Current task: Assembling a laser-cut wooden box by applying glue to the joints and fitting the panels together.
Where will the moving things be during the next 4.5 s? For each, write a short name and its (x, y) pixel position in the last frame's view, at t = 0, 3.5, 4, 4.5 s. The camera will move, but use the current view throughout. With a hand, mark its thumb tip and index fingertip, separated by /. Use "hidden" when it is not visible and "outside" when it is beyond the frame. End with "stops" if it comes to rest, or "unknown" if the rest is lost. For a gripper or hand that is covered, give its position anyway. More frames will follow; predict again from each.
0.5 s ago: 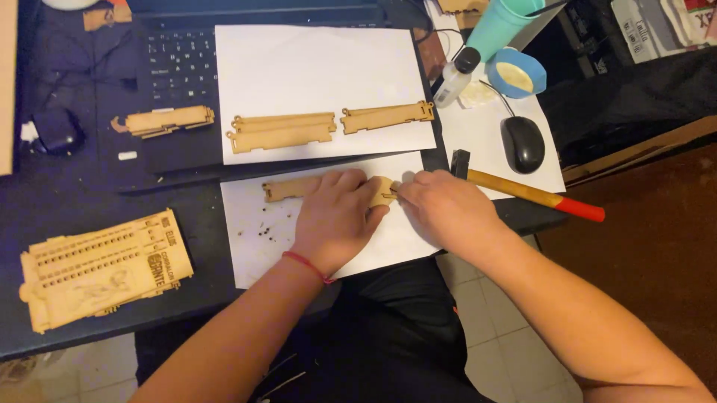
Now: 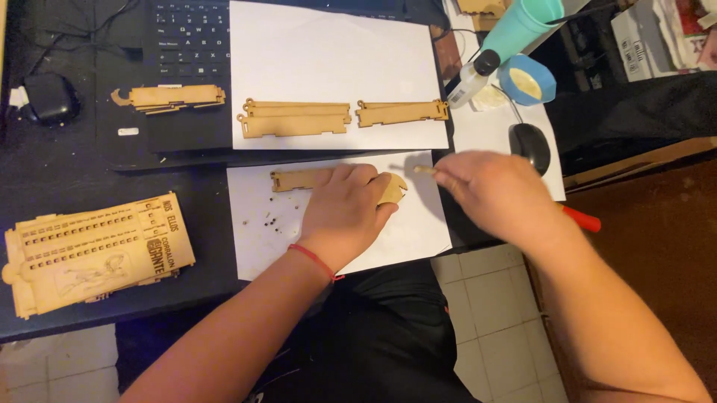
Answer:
hammer with red and wood handle: (569, 214) (500, 202) (375, 289) outside
thin wooden stick: (426, 170) (403, 211) (403, 211) hidden
round notched wooden disc: (392, 188) (369, 199) (369, 199) hidden
left hand: (389, 205)/(384, 182) (169, 325)/(158, 317) (173, 342)/(156, 322) outside
right hand: (440, 179)/(438, 176) (529, 228)/(537, 206) unknown

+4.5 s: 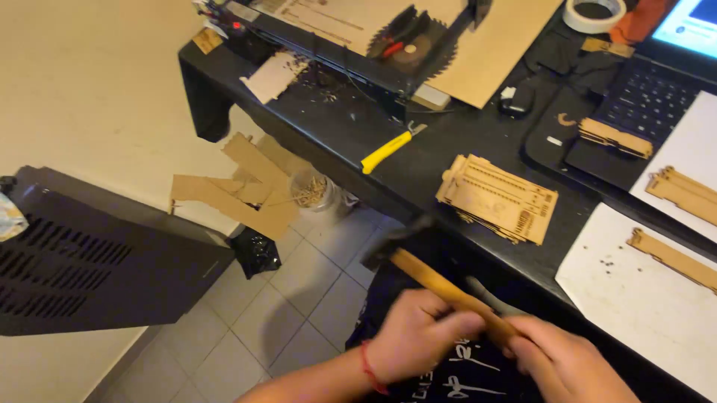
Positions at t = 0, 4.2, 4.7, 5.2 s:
hammer with red and wood handle: (448, 293) hidden hidden (350, 134)
right hand: (513, 346)/(493, 327) outside unknown

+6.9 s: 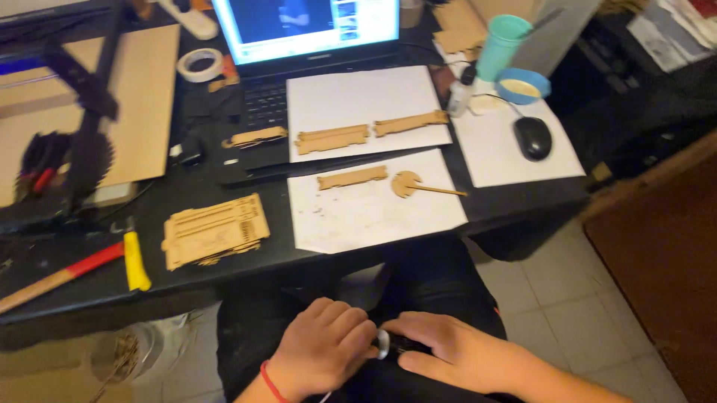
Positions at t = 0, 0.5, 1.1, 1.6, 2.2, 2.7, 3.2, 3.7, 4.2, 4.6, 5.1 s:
black glue tube: (401, 345) (411, 292) (434, 272) (471, 181) (447, 179) (446, 166) (444, 170) (439, 172) (464, 167) stops
small black tube cap: hidden hidden hidden (444, 190) (425, 177) (420, 167) (419, 172) (415, 173) stops
bunch of engraved wooden panels: (215, 229) (215, 229) (215, 229) (215, 229) (215, 229) (215, 229) (215, 229) (180, 201) (98, 231) (101, 242) (149, 244)
plain rectangular wooden panel: hidden hidden hidden hidden hidden hidden hidden (211, 231) (197, 230) (196, 231) (272, 146)
left hand: (381, 350)/(367, 335) (381, 293)/(374, 315) (413, 270)/(397, 277) (363, 184)/(362, 172) (337, 178)/(349, 171) (407, 203)/(410, 171) (274, 253)/(267, 195) (187, 244)/(161, 174) (106, 269)/(58, 202) (110, 281)/(62, 219) (155, 289)/(131, 230)
right hand: (398, 360)/(378, 337) (406, 304)/(401, 276) (433, 284)/(421, 252) (467, 192)/(465, 169) (440, 180)/(439, 168) (443, 176)/(438, 154) (439, 178)/(436, 161) (440, 175)/(437, 163) (240, 263)/(237, 239) (239, 258)/(230, 224) (338, 164)/(282, 163)

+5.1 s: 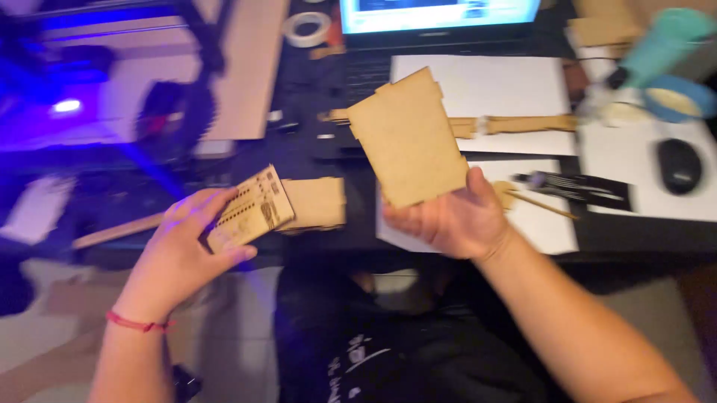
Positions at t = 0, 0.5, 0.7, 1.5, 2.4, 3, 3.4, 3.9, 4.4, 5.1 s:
black glue tube: (580, 189) (580, 189) (580, 189) (580, 189) (580, 189) (580, 189) (598, 174) (582, 180) (592, 180) (586, 186)
small black tube cap: (520, 177) (520, 177) (520, 177) (520, 177) (520, 177) (520, 177) (517, 178) (517, 179) (504, 177) (485, 174)
bunch of engraved wooden panels: (249, 209) (302, 196) (308, 198) (302, 194) stops
plain rectangular wooden panel: (408, 138) (518, 169) (482, 203) (474, 228) (456, 217) (443, 216) (452, 219) stops
left hand: (251, 256)/(238, 194) (297, 232)/(294, 180) (307, 231)/(300, 179) (402, 188)/(403, 204) (419, 199)/(414, 204) (401, 187)/(398, 195) (453, 210)/(452, 214) (511, 189)/(517, 174) (515, 177)/(510, 174) (486, 175)/(477, 174)
right hand: (474, 170)/(398, 153) (589, 225)/(507, 171) (525, 239)/(502, 199) (508, 265)/(495, 227) (484, 254)/(478, 225) (490, 232)/(468, 224) (602, 189)/(594, 169) (585, 198)/(577, 187) (582, 201)/(563, 184) (586, 203)/(560, 187)

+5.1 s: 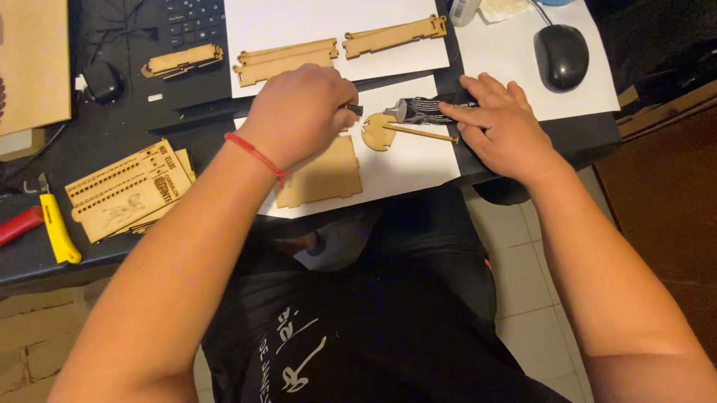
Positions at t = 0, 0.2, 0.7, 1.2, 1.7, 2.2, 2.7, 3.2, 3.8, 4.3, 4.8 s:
black glue tube: (435, 110) (435, 109) (437, 109) (439, 112) (434, 115) (433, 115) (432, 117) (431, 116) (428, 115) (435, 109) (454, 99)
small black tube cap: (355, 110) (327, 104) (353, 73) hidden hidden hidden (441, 2) outside outside hidden hidden
left hand: (348, 113)/(341, 113) (332, 111)/(328, 104) (349, 78)/(344, 75) (450, 3)/outside outside/(444, 8) outside (438, 3)/(423, 5) (442, 12)/(430, 8) (438, 2)/(419, 18) (407, 95)/(400, 103) (406, 101)/(398, 119)
right hand: (466, 122)/(439, 109) (467, 121)/(440, 109) (469, 123)/(444, 109) (475, 121)/(457, 106) (469, 128)/(455, 106) (471, 130)/(456, 106) (468, 131)/(459, 106) (467, 133)/(458, 103) (470, 125)/(456, 101) (479, 122)/(465, 98) (429, 140)/(410, 107)

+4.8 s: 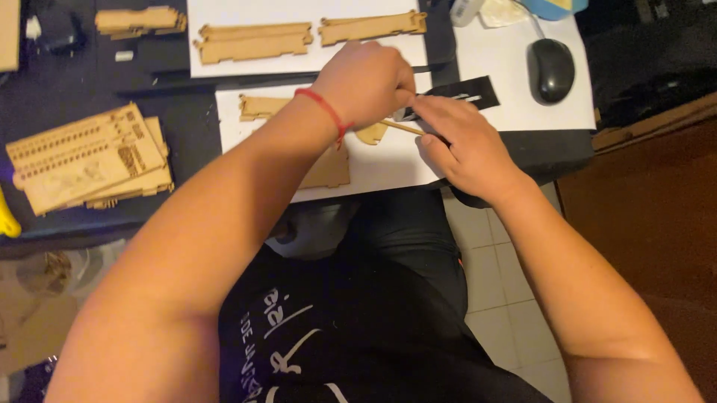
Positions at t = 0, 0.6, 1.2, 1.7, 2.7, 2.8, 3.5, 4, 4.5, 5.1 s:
round notched wooden disc: (372, 131) (372, 131) (374, 126) (385, 122) (381, 114) stops
black glue tube: (450, 97) (440, 98) (465, 94) (452, 97) stops
left hand: (404, 93)/(394, 111) (404, 99)/(405, 100) (363, 138)/(372, 118) (381, 145)/(379, 133) (385, 131)/(381, 90) (385, 130)/(380, 95) (385, 131)/(379, 92) (384, 132)/(379, 90) (385, 131)/(379, 85) (376, 115)/(370, 71)
right hand: (425, 136)/(408, 100) (415, 137)/(406, 100) (427, 129)/(434, 96) (419, 131)/(423, 103) (410, 141)/(415, 98) (408, 141)/(416, 97) (405, 141)/(412, 96) (407, 140)/(410, 99) (410, 142)/(412, 100) (426, 139)/(425, 115)

